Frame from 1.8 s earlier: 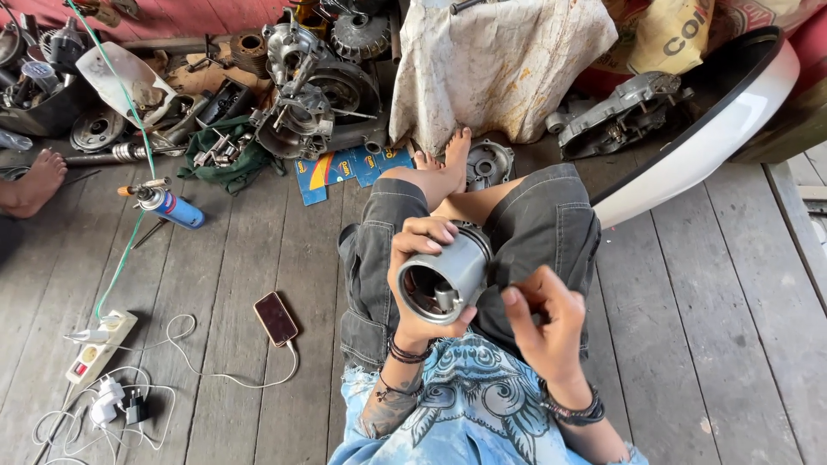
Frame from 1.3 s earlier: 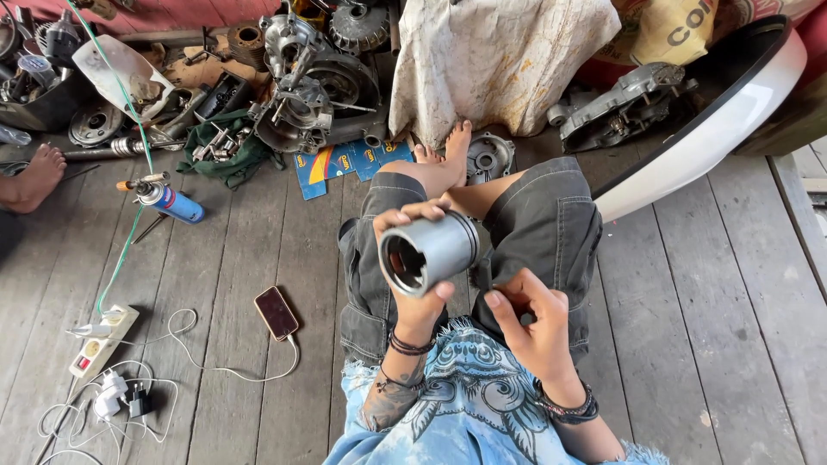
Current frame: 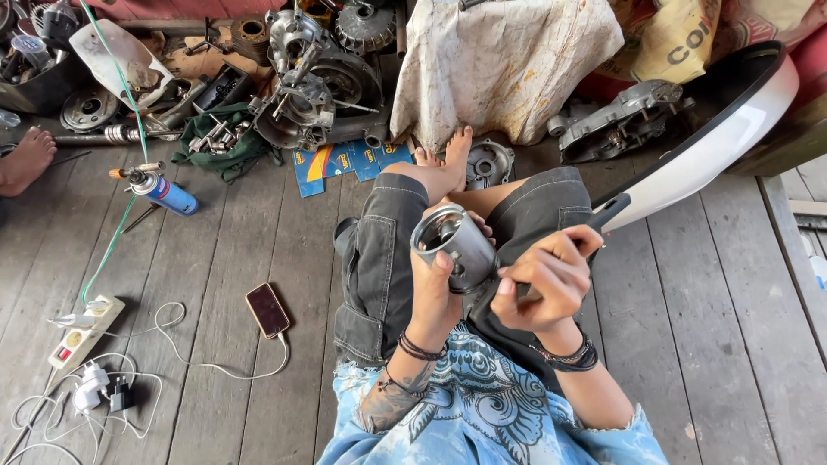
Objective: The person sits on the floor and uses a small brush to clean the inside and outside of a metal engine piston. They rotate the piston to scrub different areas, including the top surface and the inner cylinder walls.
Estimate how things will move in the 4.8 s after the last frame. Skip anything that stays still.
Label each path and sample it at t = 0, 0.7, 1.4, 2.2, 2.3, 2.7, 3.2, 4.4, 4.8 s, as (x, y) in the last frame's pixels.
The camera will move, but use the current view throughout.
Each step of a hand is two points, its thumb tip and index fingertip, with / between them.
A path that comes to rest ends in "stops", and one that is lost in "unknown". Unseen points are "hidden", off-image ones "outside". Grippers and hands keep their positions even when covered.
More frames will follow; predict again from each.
metal engine piston: (456, 249) (460, 259) (455, 263) (456, 269) (457, 264) (456, 263) (454, 264) (465, 241) (483, 257)
small black-handled brush: (558, 253) (543, 262) (546, 264) (567, 241) (545, 262) (549, 259) (555, 247) (524, 257) (542, 244)
left hand: (441, 255)/(462, 214) (430, 263)/(477, 218) (431, 282)/(470, 222) (430, 288)/(469, 224) (433, 280)/(471, 220) (437, 279)/(471, 217) (433, 275)/(471, 216) (436, 236)/(454, 224) (482, 266)/(484, 205)
right hand: (504, 273)/(507, 285) (497, 291)/(498, 298) (495, 294)/(499, 302) (521, 264)/(525, 274) (497, 294)/(496, 300) (499, 290)/(499, 294) (512, 272)/(517, 284) (466, 288)/(500, 223) (512, 283)/(499, 195)

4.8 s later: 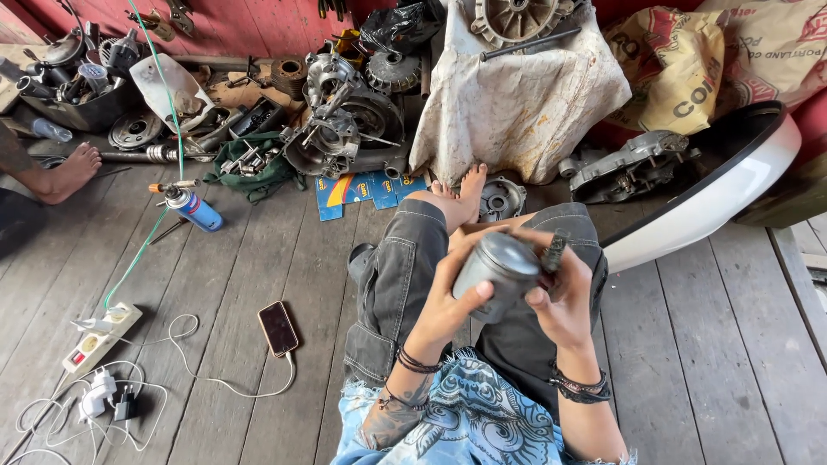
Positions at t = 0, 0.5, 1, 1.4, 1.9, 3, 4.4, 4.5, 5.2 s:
small black-handled brush: (552, 265) (566, 267) (569, 268) (574, 267) (562, 286) (571, 271) (564, 292) (574, 279) (564, 289)
left hand: (495, 283)/(499, 228) (495, 305)/(508, 237) (482, 310)/(496, 239) (487, 309)/(493, 230) (496, 317)/(492, 234) (491, 331)/(491, 239) (494, 333)/(489, 242) (496, 335)/(491, 246) (492, 333)/(484, 235)
right hand: (523, 296)/(512, 220) (564, 290)/(549, 259) (550, 310)/(551, 269) (546, 299)/(552, 265) (530, 333)/(540, 286) (547, 304)/(554, 268) (535, 337)/(546, 293) (547, 318)/(555, 277) (536, 331)/(545, 288)

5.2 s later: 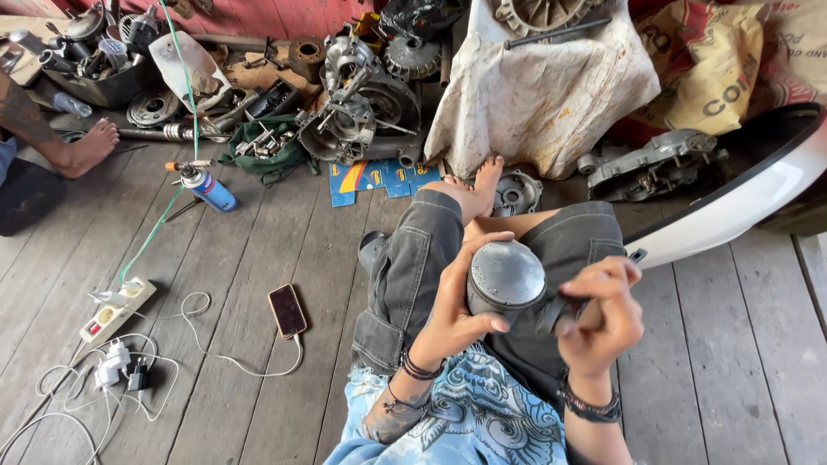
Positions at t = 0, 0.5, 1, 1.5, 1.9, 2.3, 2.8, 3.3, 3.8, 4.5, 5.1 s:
metal engine piston: (504, 282) (505, 281) (493, 276) (493, 280) (493, 275) (495, 265) (496, 265) (500, 269) (486, 284) stops
small black-handled brush: (584, 292) (580, 294) (579, 276) (581, 266) (569, 279) (574, 279) (587, 264) (580, 277) (566, 275) (563, 284) (555, 289)
left hand: (508, 333)/(503, 233) (504, 328)/(503, 230) (494, 318)/(490, 223) (501, 331)/(500, 228) (519, 321)/(512, 234) (518, 295)/(483, 214) (523, 295)/(486, 219) (525, 299)/(493, 223) (506, 337)/(498, 229) (464, 285)/(494, 229) (454, 300)/(486, 231)
right hand: (553, 334)/(563, 290) (544, 341)/(555, 294) (544, 318)/(550, 276) (553, 302)/(561, 264) (545, 320)/(551, 278) (520, 317)/(541, 277) (549, 296)/(564, 261) (556, 307)/(560, 271) (552, 281)/(546, 264) (552, 287)/(563, 276) (541, 284)/(544, 286)

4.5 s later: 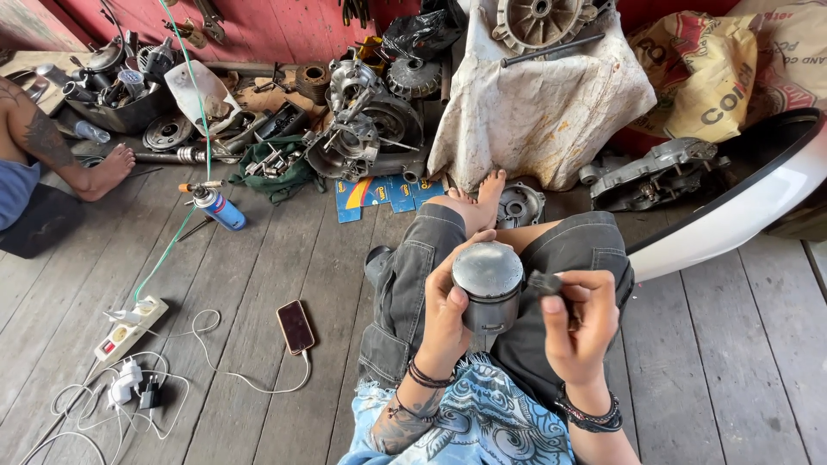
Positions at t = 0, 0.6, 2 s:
small black-handled brush: (562, 292) (554, 297) (538, 316)
left hand: (462, 294)/(491, 239) (453, 309)/(484, 242) (493, 324)/(461, 244)
right hand: (551, 295)/(562, 284) (540, 292)/(543, 294) (523, 318)/(531, 312)

